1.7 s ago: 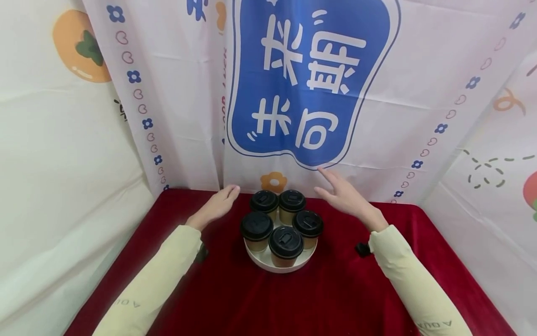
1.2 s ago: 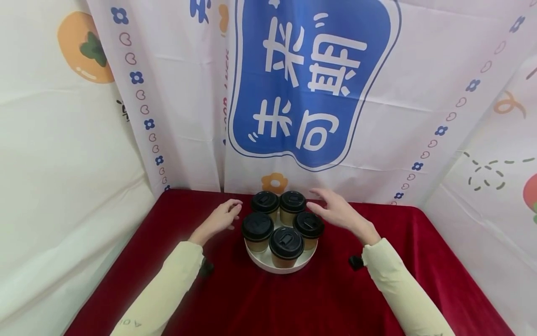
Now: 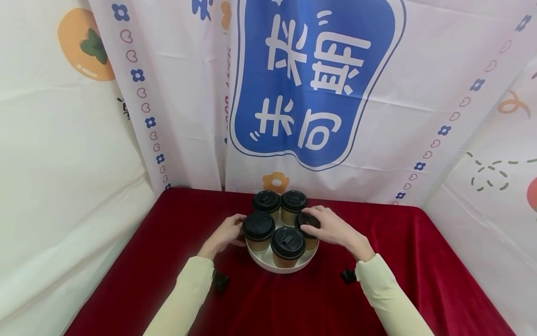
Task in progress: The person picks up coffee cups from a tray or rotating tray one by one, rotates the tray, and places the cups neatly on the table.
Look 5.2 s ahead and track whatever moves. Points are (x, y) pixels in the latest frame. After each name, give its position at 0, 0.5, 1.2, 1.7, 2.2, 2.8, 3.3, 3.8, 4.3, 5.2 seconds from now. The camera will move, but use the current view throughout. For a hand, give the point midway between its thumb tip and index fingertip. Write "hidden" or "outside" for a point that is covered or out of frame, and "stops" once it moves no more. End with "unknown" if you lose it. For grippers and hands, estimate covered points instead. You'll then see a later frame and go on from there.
brown coffee cup with black lid: (309, 230) (310, 228) (319, 218) (338, 216) (362, 214) (383, 217) (395, 219) (400, 223) (398, 226) (397, 227)
right hand: (295, 220) (296, 219) (309, 205) (334, 201) (360, 201) (380, 202) (391, 205) (393, 209) (391, 213) (387, 205)

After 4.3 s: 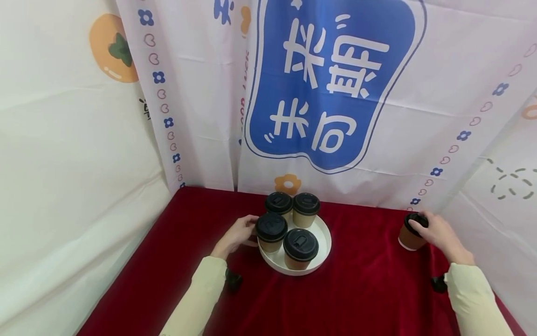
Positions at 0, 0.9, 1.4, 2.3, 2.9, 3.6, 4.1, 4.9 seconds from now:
left hand: (252, 222) (253, 222) (252, 222) (252, 222) (252, 222) (248, 216) (245, 205) (265, 240)
right hand: (406, 218) (402, 210) (383, 204) (340, 207) (321, 218) (316, 224) stops

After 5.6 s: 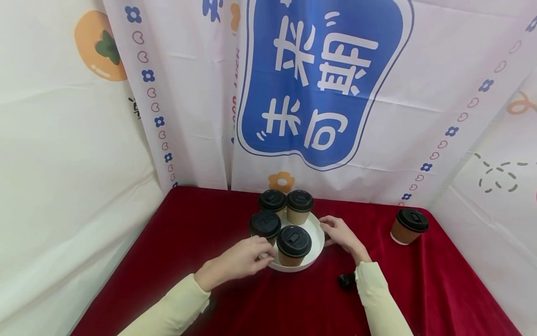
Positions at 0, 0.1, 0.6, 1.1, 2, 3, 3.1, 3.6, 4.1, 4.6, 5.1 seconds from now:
brown coffee cup with black lid: (299, 206) (299, 206) (299, 206) (299, 207) (305, 210) (306, 210) (306, 210) (306, 210) (306, 211) (310, 214) (313, 219)
brown coffee cup with black lid: (273, 203) (273, 203) (273, 203) (272, 204) (280, 203) (280, 203) (280, 203) (280, 203) (280, 203) (286, 203) (291, 203)
brown coffee cup with black lid: (265, 228) (265, 228) (265, 228) (265, 228) (264, 221) (263, 223) (263, 223) (263, 223) (263, 222) (264, 217) (266, 212)
brown coffee cup with black lid: (294, 245) (294, 245) (294, 245) (292, 245) (283, 244) (284, 244) (284, 244) (284, 244) (283, 244) (278, 241) (272, 237)
left hand: (267, 259) (267, 261) (270, 265) (269, 266) (258, 258) (301, 280) (304, 278) (301, 275) (298, 275) (289, 275) (281, 271)

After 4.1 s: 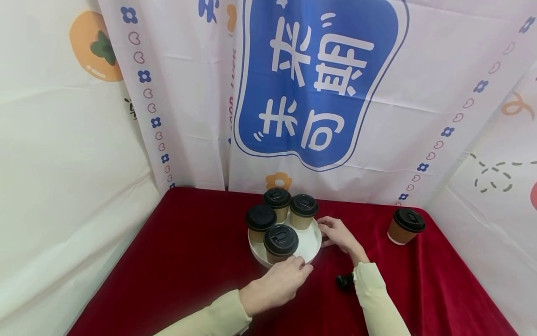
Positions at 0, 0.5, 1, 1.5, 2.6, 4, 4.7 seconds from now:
brown coffee cup with black lid: (303, 211) (307, 214) (310, 220) (312, 224) (313, 230) (311, 235) (311, 235)
brown coffee cup with black lid: (277, 203) (283, 203) (288, 204) (293, 205) (299, 206) (304, 208) (304, 208)
brown coffee cup with black lid: (260, 223) (261, 217) (264, 213) (266, 208) (272, 206) (277, 204) (277, 204)
brown coffee cup with black lid: (280, 245) (275, 242) (269, 238) (265, 235) (262, 230) (260, 225) (260, 224)
left hand: (295, 276) (286, 275) (278, 272) (272, 268) (287, 265) (274, 270) (271, 226)

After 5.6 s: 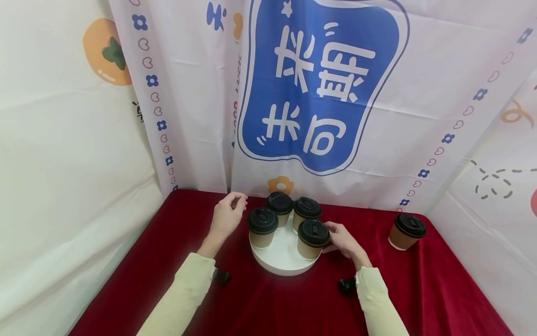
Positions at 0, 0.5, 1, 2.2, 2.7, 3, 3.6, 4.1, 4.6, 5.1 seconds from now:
brown coffee cup with black lid: (313, 239) (313, 239) (313, 239) (313, 239) (311, 238) (311, 239) (310, 239) (313, 235) (337, 230) (365, 231)
left hand: (238, 198) (238, 207) (242, 217) (245, 225) stops
right hand: (310, 229) (311, 230) (311, 229) (320, 212) (305, 224) (300, 231) (299, 237) (304, 233) (329, 226) (359, 224)

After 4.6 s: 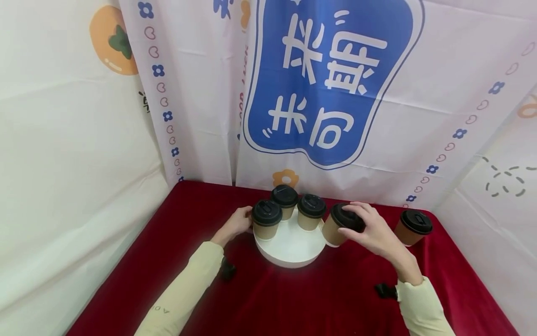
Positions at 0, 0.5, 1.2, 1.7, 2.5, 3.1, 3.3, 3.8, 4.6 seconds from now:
brown coffee cup with black lid: (342, 225) (370, 227) (402, 246) (416, 256) (422, 259) stops
right hand: (334, 221) (364, 219) (394, 236) (407, 245) (413, 246) (411, 215) (403, 209) (376, 200) (335, 208)

